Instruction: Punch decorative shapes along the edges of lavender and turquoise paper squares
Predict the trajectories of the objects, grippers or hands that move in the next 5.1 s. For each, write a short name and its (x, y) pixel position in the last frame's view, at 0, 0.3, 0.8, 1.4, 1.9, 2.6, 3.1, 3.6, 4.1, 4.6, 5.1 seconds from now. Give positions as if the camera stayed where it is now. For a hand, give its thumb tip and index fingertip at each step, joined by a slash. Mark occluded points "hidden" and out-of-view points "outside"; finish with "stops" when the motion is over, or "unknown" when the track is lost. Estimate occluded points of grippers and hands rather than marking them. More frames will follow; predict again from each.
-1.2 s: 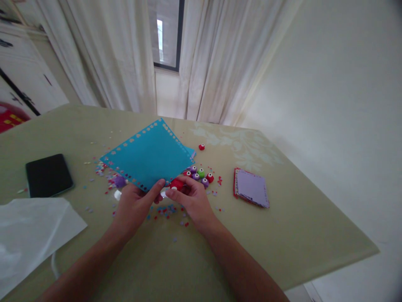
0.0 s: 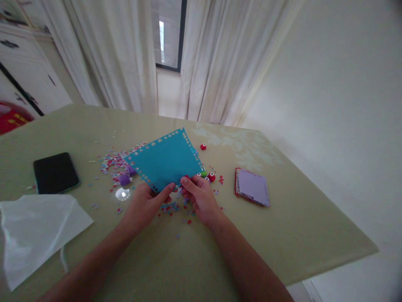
turquoise paper square with punched edges: (165, 159) (165, 160) (164, 159) (153, 152) (123, 140) (130, 143) (148, 155) (147, 156) (150, 156) (153, 158) (161, 159)
green craft punch: hidden hidden hidden hidden hidden (173, 172) (190, 173) (184, 178) (183, 177) (187, 175) (187, 176)
left hand: (175, 185)/(171, 192) (176, 185)/(172, 194) (176, 185)/(172, 194) (161, 172)/(161, 188) (130, 156)/(129, 165) (148, 162)/(147, 166) (166, 178)/(164, 191) (166, 179)/(164, 199) (167, 179)/(166, 197) (170, 182)/(167, 199) (171, 183)/(166, 203)
right hand: (180, 178)/(185, 186) (180, 177)/(185, 188) (180, 178)/(187, 188) (203, 170)/(201, 169) (161, 180)/(160, 175) (167, 176)/(169, 171) (187, 173)/(186, 168) (181, 177)/(184, 173) (180, 179)/(184, 172) (186, 173)/(190, 172) (183, 174)/(186, 181)

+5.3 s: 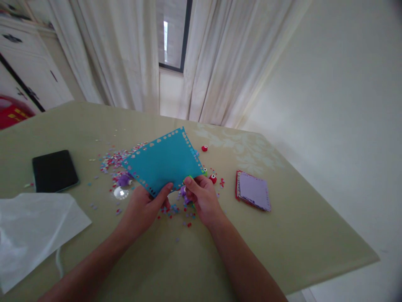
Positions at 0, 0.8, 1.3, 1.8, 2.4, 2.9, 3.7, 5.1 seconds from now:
turquoise paper square with punched edges: (163, 162) (159, 158) (176, 172) (146, 155) (156, 161) (157, 166) (159, 168) (163, 169)
green craft punch: (189, 179) hidden hidden (204, 171) stops
purple craft punch: (129, 176) (129, 176) (129, 176) (155, 182) (190, 190) (190, 192) (194, 187) (192, 192)
left hand: (173, 185)/(167, 206) (169, 180)/(165, 201) (171, 193)/(174, 207) (150, 174)/(153, 201) (175, 186)/(172, 194) (174, 188)/(169, 197) (178, 192)/(173, 196) (180, 192)/(176, 197)
right hand: (183, 178)/(189, 185) (195, 169)/(197, 169) unknown

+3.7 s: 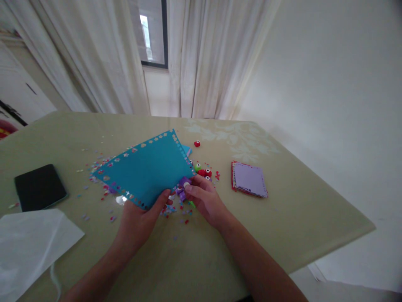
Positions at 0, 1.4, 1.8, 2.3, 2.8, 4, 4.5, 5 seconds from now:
turquoise paper square with punched edges: (147, 169) (152, 170) (148, 166) (173, 205) (148, 172) (128, 158) (129, 159) (139, 164)
purple craft punch: (185, 185) (184, 190) (203, 171) (190, 165) stops
purple craft punch: (113, 188) (113, 188) (113, 188) (113, 188) hidden (184, 230) (176, 196) (183, 182)
left hand: (170, 192)/(165, 196) (171, 191)/(168, 196) (167, 187)/(166, 198) (160, 215)/(170, 217) (153, 191)/(162, 208) (152, 176)/(156, 181) (154, 178)/(158, 183) (162, 183)/(164, 188)
right hand: (183, 186)/(184, 186) (178, 190)/(184, 194) (199, 173)/(199, 167) unknown

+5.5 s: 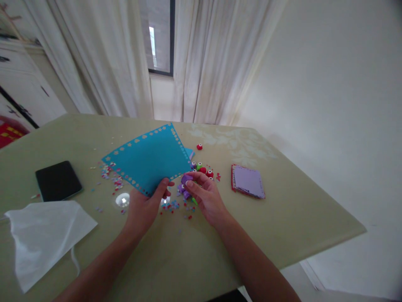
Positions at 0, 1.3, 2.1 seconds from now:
turquoise paper square with punched edges: (150, 159) (154, 161) (157, 164)
left hand: (168, 179)/(169, 185) (170, 180)/(170, 187) (174, 184)/(174, 192)

